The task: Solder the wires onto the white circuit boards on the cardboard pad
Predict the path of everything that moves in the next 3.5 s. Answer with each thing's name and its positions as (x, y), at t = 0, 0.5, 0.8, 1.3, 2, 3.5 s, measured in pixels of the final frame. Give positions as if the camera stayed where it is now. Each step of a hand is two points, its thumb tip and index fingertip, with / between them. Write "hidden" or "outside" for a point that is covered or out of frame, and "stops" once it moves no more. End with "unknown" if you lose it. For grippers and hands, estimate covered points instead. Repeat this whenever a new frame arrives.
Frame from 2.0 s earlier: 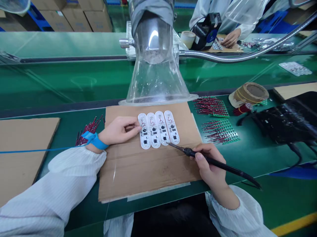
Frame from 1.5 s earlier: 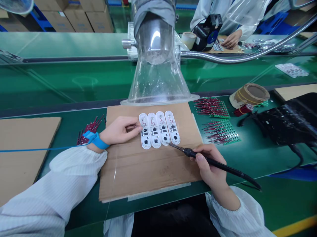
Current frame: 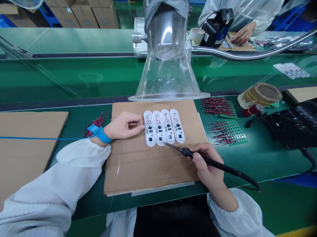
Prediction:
black soldering iron: (197, 156) (195, 156) (194, 157) (197, 156) (186, 156) (183, 157)
left hand: (144, 126)/(138, 131) (145, 127)/(138, 131) (146, 128)/(138, 131) (145, 128)/(137, 130) (142, 128)/(132, 128) (140, 132)/(133, 131)
right hand: (192, 152)/(191, 152) (190, 152)/(189, 152) (188, 153)/(188, 153) (192, 152)/(190, 151) (181, 153)/(181, 152) (177, 155)/(177, 152)

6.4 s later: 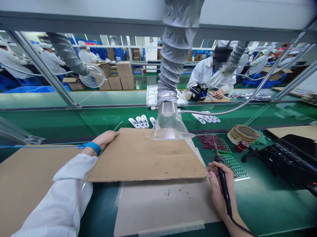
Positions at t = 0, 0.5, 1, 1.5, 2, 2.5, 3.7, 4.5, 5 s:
black soldering iron: (221, 174) (224, 174) (202, 175) (194, 158) (279, 148) outside hidden hidden hidden
thin solder wire: (115, 129) (115, 146) (142, 151) (151, 145) (150, 146) (150, 147) hidden hidden hidden
brown cardboard pad: (149, 155) (161, 187) (164, 188) (167, 184) (165, 183) (169, 180) stops
left hand: (123, 133)/(123, 137) (128, 149)/(122, 154) (151, 144)/(148, 151) (159, 142)/(156, 148) (160, 142)/(159, 143) (159, 143)/(157, 145) unknown
right hand: (210, 170)/(213, 165) (213, 169)/(217, 164) (193, 174)/(193, 162) (191, 160)/(186, 150) (264, 137)/(264, 138) outside (169, 124)/(172, 120) stops

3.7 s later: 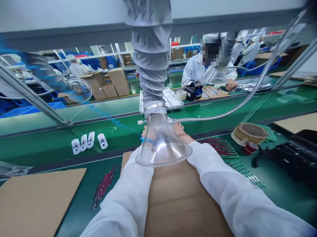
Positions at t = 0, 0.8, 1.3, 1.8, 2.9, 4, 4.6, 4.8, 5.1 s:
thin solder wire: hidden hidden hidden hidden (148, 163) (149, 177) (149, 181) stops
white oval circuit board: (187, 138) (187, 138) (187, 138) (187, 138) (187, 138) (165, 176) (162, 179) (160, 180) (160, 181)
white oval circuit board: hidden hidden hidden (142, 138) (146, 172) (158, 177) (154, 179) (152, 179) (152, 181)
white oval circuit board: hidden hidden hidden hidden hidden (173, 167) (169, 176) (168, 177) (169, 180)
white oval circuit board: hidden hidden hidden hidden hidden (181, 166) (178, 175) (176, 177) (177, 178)
right hand: (166, 131)/(169, 125) (168, 129)/(169, 126) (166, 130)/(169, 128) (164, 131)/(167, 128) (175, 128)/(177, 125) (175, 169)/(172, 160) (173, 179)/(169, 170) (171, 186)/(167, 176) (173, 186)/(168, 180)

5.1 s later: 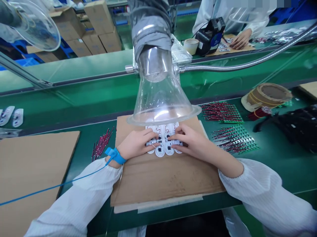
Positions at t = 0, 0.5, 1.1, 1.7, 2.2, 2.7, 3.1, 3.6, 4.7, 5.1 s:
black soldering iron: hidden hidden hidden outside outside outside (218, 128) (210, 132) (208, 133) (203, 134)
thin solder wire: (150, 144) (144, 136) (147, 134) (145, 136) (141, 129) (139, 125) (135, 127) (135, 130) stops
left hand: (159, 144)/(156, 139) (148, 135)/(149, 138) (153, 134)/(154, 136) (152, 136)/(150, 137) (147, 128)/(144, 127) (144, 123)/(141, 126) (139, 124)/(135, 129) (142, 125)/(142, 123) (142, 127)/(142, 126) (144, 127)/(143, 128)
right hand: (172, 146)/(168, 140) (173, 144)/(168, 139) (172, 142)/(169, 136) (187, 140)/(188, 146) outside unknown

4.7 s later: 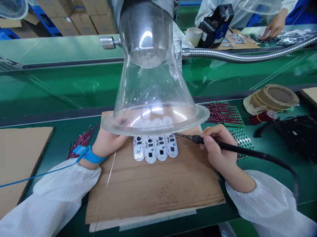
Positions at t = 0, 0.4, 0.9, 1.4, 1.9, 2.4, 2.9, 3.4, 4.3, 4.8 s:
black soldering iron: (212, 143) (205, 144) (204, 144) (209, 146) (196, 148) (200, 148) (190, 149) (188, 150) (177, 148) (178, 149)
left hand: (132, 126)/(131, 125) (133, 126)/(133, 127) (137, 127)/(138, 127) (133, 124)/(136, 122) (131, 123)/(133, 121) (132, 123)/(134, 121) (132, 123)/(132, 124) (132, 124)/(131, 126) (126, 123)/(122, 129) (130, 124)/(127, 130)
right hand: (204, 135)/(205, 140) (197, 137)/(199, 140) (196, 137)/(199, 140) (206, 137)/(206, 141) (189, 139)/(191, 142) (195, 139)/(195, 142) (186, 140)/(186, 143) (184, 143)/(186, 145) (177, 139)/(178, 142) (176, 141)/(177, 143)

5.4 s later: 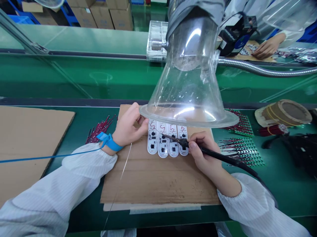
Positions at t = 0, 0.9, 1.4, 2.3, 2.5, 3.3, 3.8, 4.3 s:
black soldering iron: (196, 147) (204, 146) (191, 143) (190, 143) (184, 142) (181, 143) (228, 159) (237, 185)
thin solder wire: (145, 119) (142, 118) (141, 116) (141, 117) (141, 117) (141, 116) (151, 126) (169, 147)
left hand: (146, 120)/(142, 125) (138, 117)/(139, 118) (139, 116)/(140, 118) (140, 118)/(141, 120) (140, 119)/(140, 121) (140, 118)/(138, 119) (156, 128)/(155, 129) (169, 146)/(168, 149)
right hand: (187, 142)/(188, 143) (197, 139)/(196, 142) (182, 136)/(182, 139) (182, 136)/(182, 139) (175, 137)/(176, 138) (174, 139)/(175, 140) (225, 150)/(219, 152) (236, 173)/(225, 174)

